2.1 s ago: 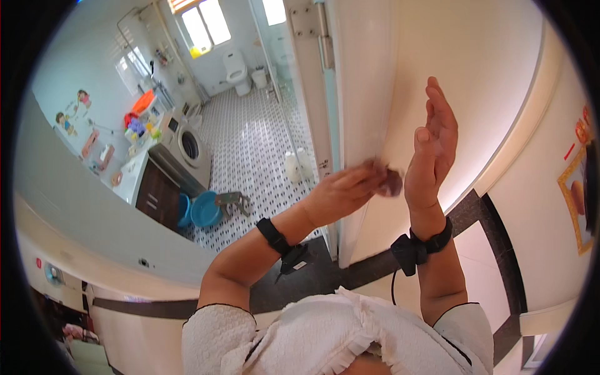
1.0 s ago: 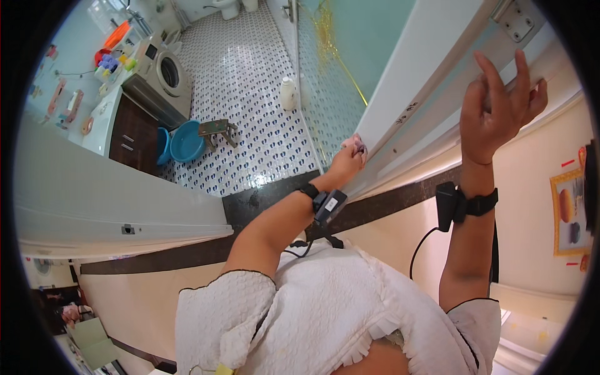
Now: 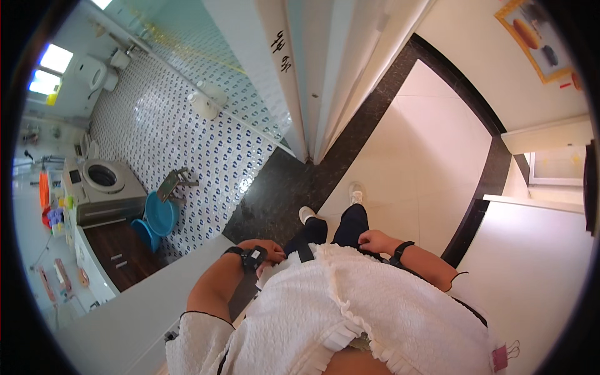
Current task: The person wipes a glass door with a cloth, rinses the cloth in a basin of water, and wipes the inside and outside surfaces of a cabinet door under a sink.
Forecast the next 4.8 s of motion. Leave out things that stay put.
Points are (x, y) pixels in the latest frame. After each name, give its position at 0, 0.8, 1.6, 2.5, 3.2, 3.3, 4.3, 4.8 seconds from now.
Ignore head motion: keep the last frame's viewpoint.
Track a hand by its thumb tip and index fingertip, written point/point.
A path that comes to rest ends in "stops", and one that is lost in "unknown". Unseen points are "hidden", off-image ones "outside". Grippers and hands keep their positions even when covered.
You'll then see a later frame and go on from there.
pink and purple cloth: (265, 273) hidden hidden (349, 157) (336, 134) (330, 129) (231, 74) (175, 21)
left hand: (283, 260)/(281, 260) (323, 271)/(324, 268) (353, 287)/(352, 288) (343, 183)/(344, 151) (358, 156)/(338, 122) (359, 153)/(335, 116) (250, 76)/(238, 60) (194, 27)/(182, 20)
right hand: (360, 249)/(360, 243) (396, 256)/(394, 257) (418, 252)/(408, 252) (353, 168)/(348, 144) (344, 135)/(334, 118) (341, 135)/(330, 111) (294, 7)/(254, 0) (315, 0)/outside

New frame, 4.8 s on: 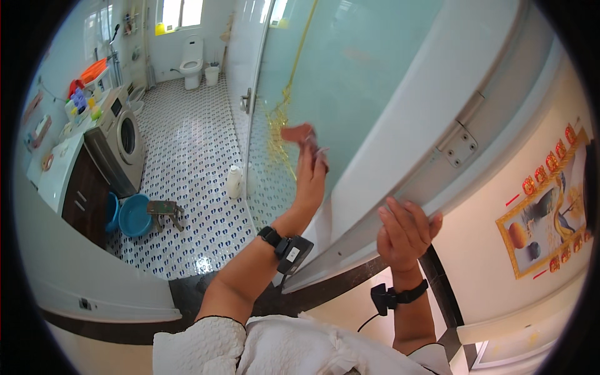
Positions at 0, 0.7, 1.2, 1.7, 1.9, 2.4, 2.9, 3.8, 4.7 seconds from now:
pink and purple cloth: (305, 140) (313, 77) (410, 101) (263, 63) (290, 66) (291, 2) (384, 29) outside (280, 108)
left hand: (311, 157)/(307, 143) (317, 104)/(312, 86) (367, 103)/(385, 87) (273, 66)/(268, 59) (299, 87)/(296, 66) (296, 13)/(297, 6) (357, 59)/(372, 40) (342, 8)/outside (282, 122)/(288, 110)
right hand: (388, 219)/(379, 209) (381, 183)/(380, 163) (378, 209)/(374, 197) (371, 197)/(365, 190) (393, 214)/(391, 206) (389, 182)/(409, 166) (378, 165)/(407, 154) (368, 145)/(381, 124) (373, 132)/(385, 114)

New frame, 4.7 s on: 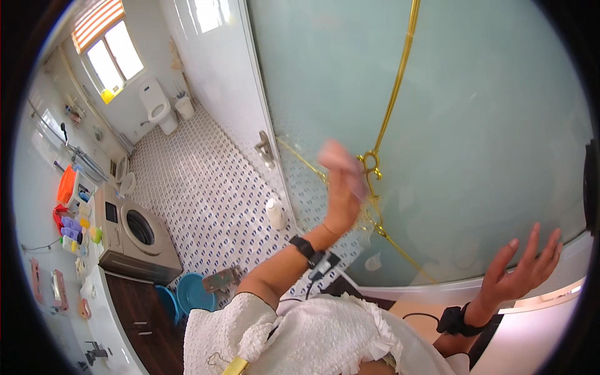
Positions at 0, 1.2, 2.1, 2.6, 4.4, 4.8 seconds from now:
pink and purple cloth: (343, 165) (262, 147) (255, 145) (263, 136) (212, 199) (188, 235)
frosted glass door with white frame: (412, 112) (412, 112) (379, 153) (374, 160) (258, 206) (226, 243)
left hand: (356, 184)/(357, 164) (253, 170)/(261, 164) (253, 147)/(262, 146) (255, 141)/(260, 134) (217, 173)/(232, 173) (192, 206)/(202, 213)
right hand: (524, 241)/(538, 223) (265, 149)/(266, 140) (266, 150)/(261, 139) (259, 148)/(255, 138) (209, 202)/(213, 202) (187, 238)/(190, 237)

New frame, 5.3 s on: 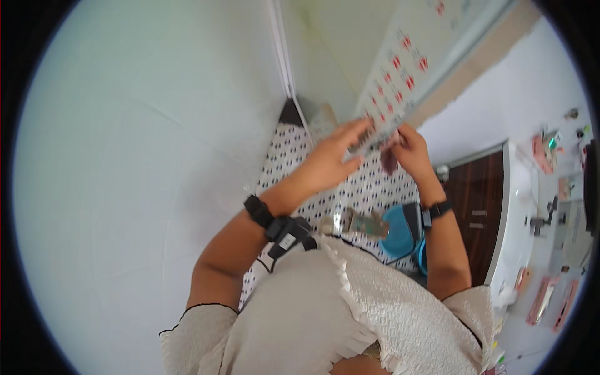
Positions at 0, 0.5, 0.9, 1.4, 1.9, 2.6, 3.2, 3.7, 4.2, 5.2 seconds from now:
pink and purple cloth: (389, 157) (402, 140) (364, 75) hidden (433, 10) outside outside outside outside outside
frosted glass door with white frame: (352, 52) outside outside outside outside hidden outside outside outside outside
left hand: (359, 158)/(368, 124) (401, 151)/(402, 129) (367, 78)/(360, 57) unknown
right hand: (394, 143)/(387, 123) (409, 163)/(406, 139) (444, 56)/(472, 40) (441, 65)/(462, 55) (443, 56)/(464, 63) (464, 63)/(476, 70) (469, 55)/(476, 59) (463, 44)/(482, 50) (462, 28)/(484, 43) (470, 38)/(498, 48)

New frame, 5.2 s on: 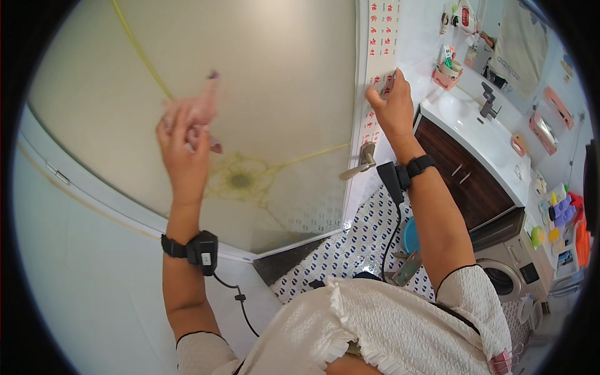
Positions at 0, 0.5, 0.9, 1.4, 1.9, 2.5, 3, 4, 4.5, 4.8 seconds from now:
pink and purple cloth: (201, 112) (240, 132) (200, 194) (228, 110) (76, 129) (146, 196) (190, 214) (403, 309) (419, 315) (420, 317)
frosted glass door with white frame: (220, 80) (209, 97) (209, 89) (196, 62) (195, 76) (215, 97) (226, 141) (286, 164) stops
left hand: (199, 128)/(184, 103) (239, 135)/(243, 131) (208, 195)/(204, 187) (217, 129)/(219, 115) (80, 139)/(71, 129) (157, 198)/(142, 195) (200, 203)/(193, 204) (325, 334)/(327, 322) (340, 347)/(343, 346) (338, 329)/(345, 328)
right hand: (372, 89)/(394, 70) (375, 93)/(394, 79) (374, 150)/(377, 150) (344, 168)/(351, 167) (346, 163)/(352, 166) (346, 164)/(351, 165) (344, 166)/(350, 168) (400, 314)/(399, 310) (422, 325)/(421, 320) (421, 324)/(418, 325)

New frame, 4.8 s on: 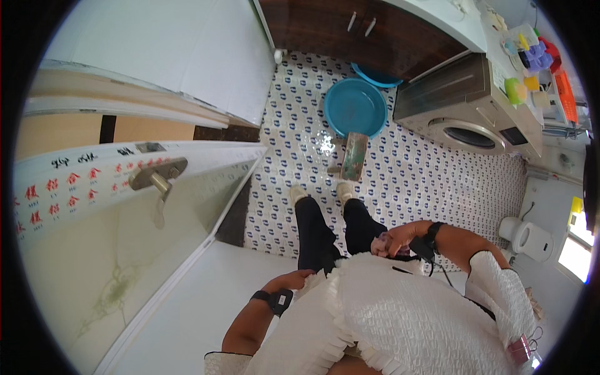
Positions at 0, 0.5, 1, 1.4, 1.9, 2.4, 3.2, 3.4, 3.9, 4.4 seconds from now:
pink and purple cloth: (385, 246) (396, 215) (400, 133) (376, 119) (367, 126) (365, 115) (346, 103) (333, 111) (203, 179) (211, 152)
frosted glass door with white frame: (108, 258) (108, 258) (108, 258) (108, 258) (108, 258) (108, 258) (108, 258) (108, 258) (108, 258) (162, 230)
small worn green wooden stool: (353, 157) (353, 157) (353, 157) (355, 158) (358, 187) (360, 201) hidden hidden hidden hidden
left hand: (309, 288)/(316, 278) (312, 253)/(319, 252) (362, 160)/(360, 155) (352, 163)/(341, 156) (353, 192)/(350, 188) (359, 194)/(357, 199) (347, 113)/(344, 103) (339, 120)/(327, 104) (207, 172)/(203, 176) (210, 157)/(210, 150)
right hand: (390, 256)/(387, 256) (403, 226)/(406, 224) (401, 140)/(400, 136) (375, 124)/(374, 119) (366, 131)/(366, 125) (366, 121)/(364, 112) (344, 113)/(340, 101) (341, 126)/(330, 109) (276, 146)/(254, 129) (237, 144)/(213, 137)

